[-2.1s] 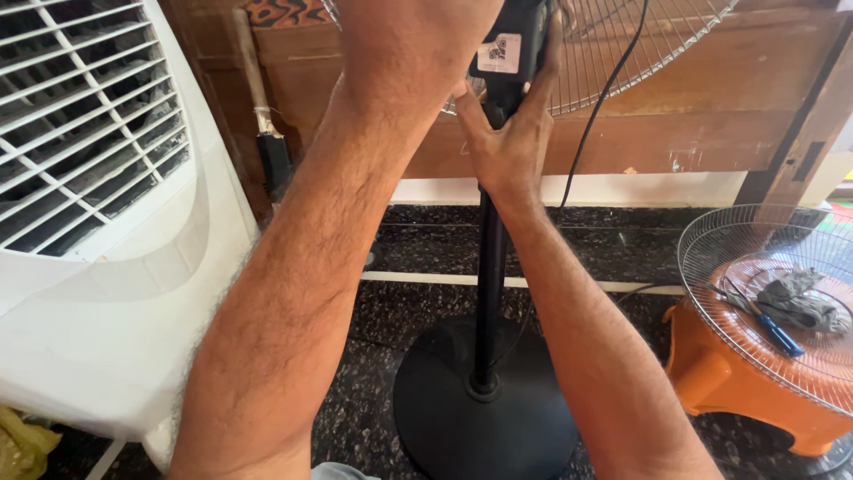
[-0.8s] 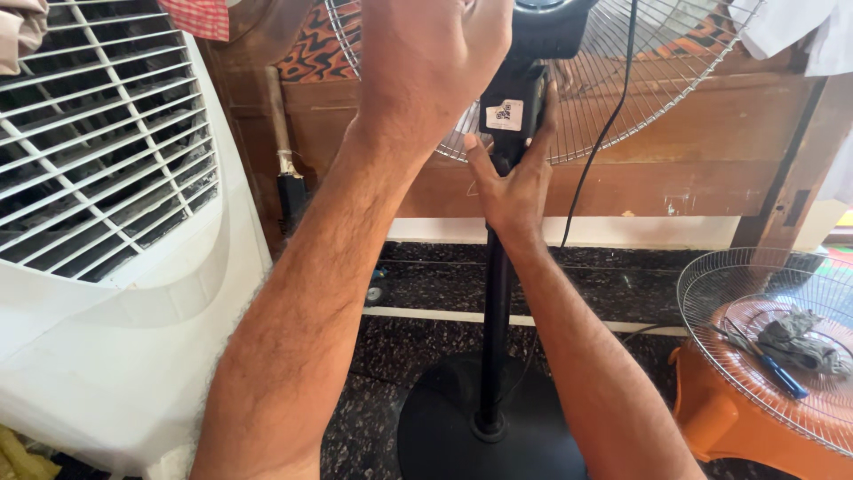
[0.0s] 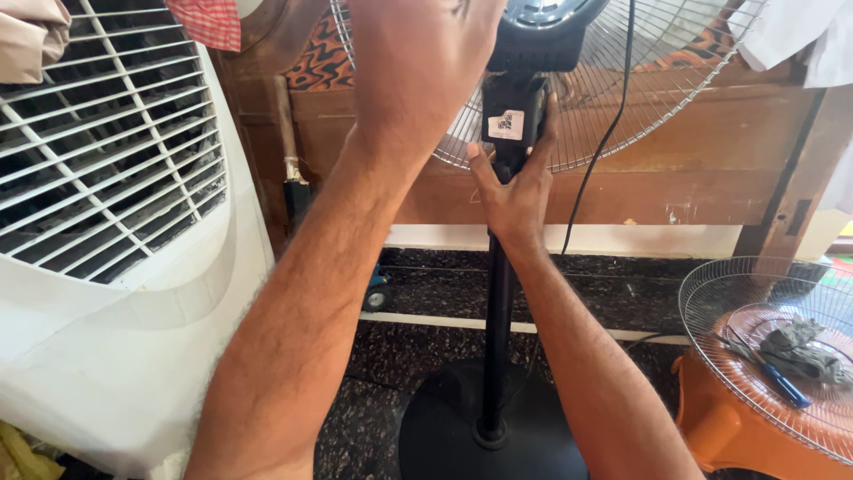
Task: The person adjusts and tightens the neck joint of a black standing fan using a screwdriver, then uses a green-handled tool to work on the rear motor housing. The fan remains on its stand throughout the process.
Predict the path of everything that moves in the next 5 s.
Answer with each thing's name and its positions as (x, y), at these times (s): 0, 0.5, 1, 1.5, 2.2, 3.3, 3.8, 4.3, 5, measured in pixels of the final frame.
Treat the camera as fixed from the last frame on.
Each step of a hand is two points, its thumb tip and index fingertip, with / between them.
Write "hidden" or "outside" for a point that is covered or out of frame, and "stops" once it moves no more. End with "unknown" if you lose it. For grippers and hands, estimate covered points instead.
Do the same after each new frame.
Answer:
green-handled tool: hidden hidden hidden hidden hidden outside outside outside (452, 75)
left hand: outside outside outside outside outside outside outside outside (535, 77)/(459, 35)
right hand: (470, 146)/(556, 96) (470, 148)/(555, 98) (475, 150)/(558, 100) (476, 148)/(560, 96) (478, 151)/(562, 101) (483, 156)/(566, 103) (483, 154)/(567, 106) (483, 152)/(569, 100) (470, 170)/(563, 107)

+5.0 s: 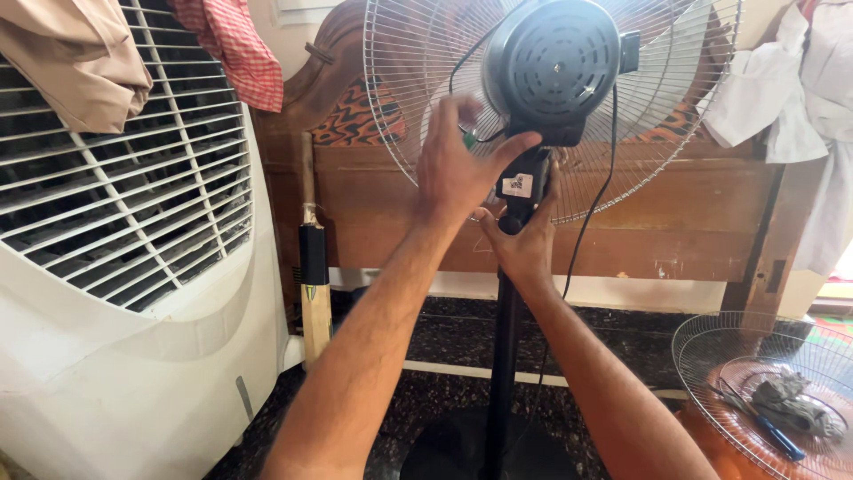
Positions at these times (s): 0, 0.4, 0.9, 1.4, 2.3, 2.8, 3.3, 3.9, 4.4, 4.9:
green-handled tool: (469, 139) (494, 164) hidden hidden hidden hidden hidden hidden hidden hidden
left hand: (536, 143)/(475, 108) (555, 167)/(501, 151) (558, 160)/(524, 141) (553, 159)/(516, 139) (552, 169)/(517, 144) stops
right hand: (480, 214)/(559, 166) (493, 211)/(554, 167) (502, 233)/(553, 173) (650, 47)/(662, 9) (628, 56)/(642, 36) (647, 16)/(637, 35) (629, 46)/(625, 23) (657, 31)/(650, 6) (580, 23)/(577, 23) (573, 27)/(572, 29)

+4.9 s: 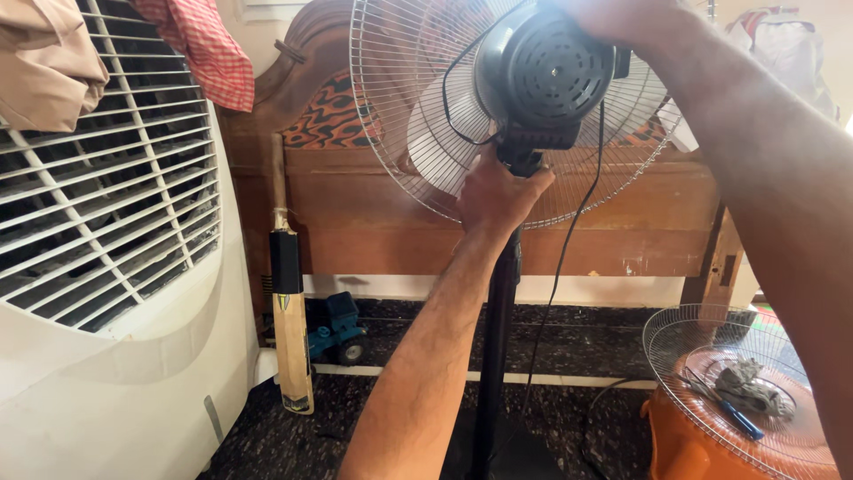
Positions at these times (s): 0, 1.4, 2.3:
right hand: (561, 38)/(559, 40) (614, 29)/(612, 38) (598, 19)/(600, 31)

